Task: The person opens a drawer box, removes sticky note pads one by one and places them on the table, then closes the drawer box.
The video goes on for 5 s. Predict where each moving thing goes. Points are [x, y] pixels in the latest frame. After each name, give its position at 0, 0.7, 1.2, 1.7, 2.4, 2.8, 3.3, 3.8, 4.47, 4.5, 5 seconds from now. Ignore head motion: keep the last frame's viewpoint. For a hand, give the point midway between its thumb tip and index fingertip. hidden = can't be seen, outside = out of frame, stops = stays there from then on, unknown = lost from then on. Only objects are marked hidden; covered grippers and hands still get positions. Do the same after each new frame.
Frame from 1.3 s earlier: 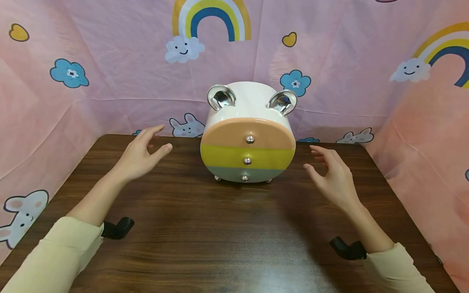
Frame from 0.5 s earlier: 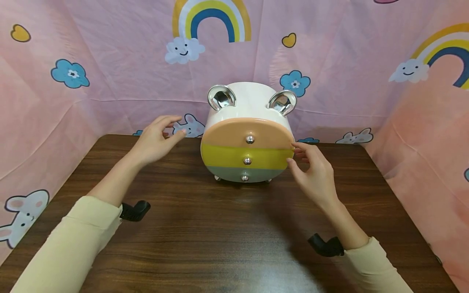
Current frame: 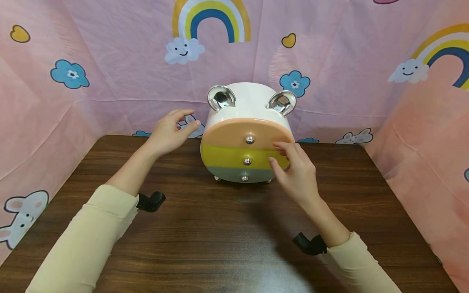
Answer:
orange drawer with silver knob: [248, 135] [248, 135] [248, 135] [248, 135] [248, 135] [245, 134] [245, 134] [246, 139] [245, 143] [245, 143] [245, 147]
left hand: [191, 117] [206, 109] [211, 105] stops
right hand: [265, 151] [250, 148] [245, 145] [242, 141] [244, 138] [244, 135] [244, 137] [244, 142] [243, 149] [243, 149] [243, 155]

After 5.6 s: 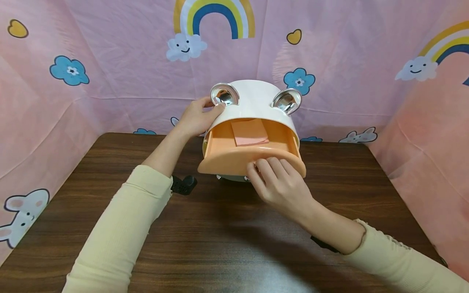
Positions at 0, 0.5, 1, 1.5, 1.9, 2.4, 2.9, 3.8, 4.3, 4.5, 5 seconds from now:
orange drawer with silver knob: [251, 153] [251, 158] [251, 162] [252, 167] stops
right hand: [244, 164] [247, 173] [247, 183] [246, 195] [247, 198] [246, 201] [246, 202] [247, 204] [248, 202] [250, 198] [250, 187]

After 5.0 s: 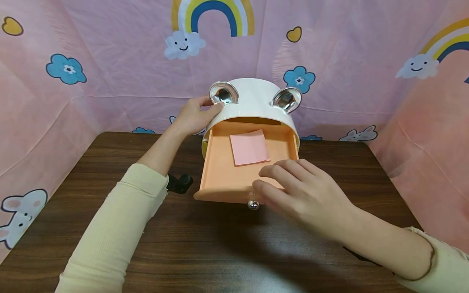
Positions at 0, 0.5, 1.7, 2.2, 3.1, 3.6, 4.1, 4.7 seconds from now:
pink sticky note pad: [249, 148] [249, 148] [249, 148] [249, 148] [243, 153] [243, 155] [245, 156] [248, 156]
right hand: [249, 188] [250, 172] [234, 154] [228, 154] [227, 156] [227, 158] [229, 160] [232, 159]

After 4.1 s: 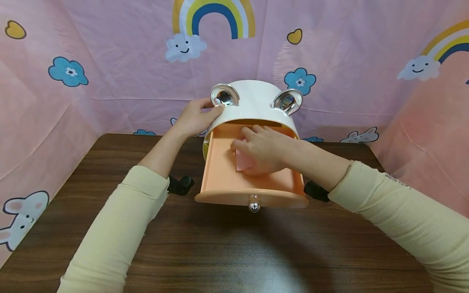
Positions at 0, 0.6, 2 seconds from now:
pink sticky note pad: [245, 159] [248, 159] [280, 153]
right hand: [229, 162] [233, 161] [263, 156]

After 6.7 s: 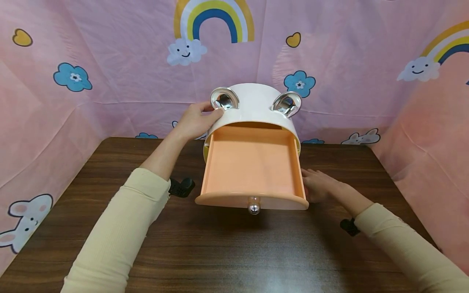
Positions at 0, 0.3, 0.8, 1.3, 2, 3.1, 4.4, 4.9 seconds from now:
right hand: [288, 188] [288, 189] [288, 189] [288, 189] [292, 177] [297, 170] [290, 167] [271, 188]

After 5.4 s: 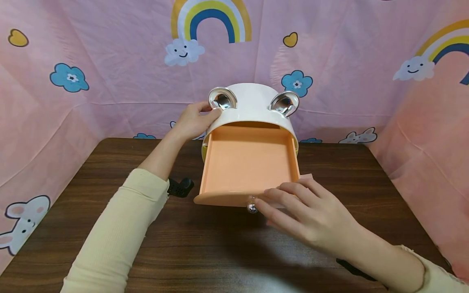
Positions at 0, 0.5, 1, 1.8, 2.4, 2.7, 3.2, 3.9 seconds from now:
orange drawer with silver knob: [251, 171] [251, 171] [251, 171] [250, 170] [250, 164] [251, 161] [250, 156] [250, 150]
right hand: [255, 206] [248, 213] [244, 212] [243, 208] [244, 195] [245, 187] [245, 175] [242, 163]

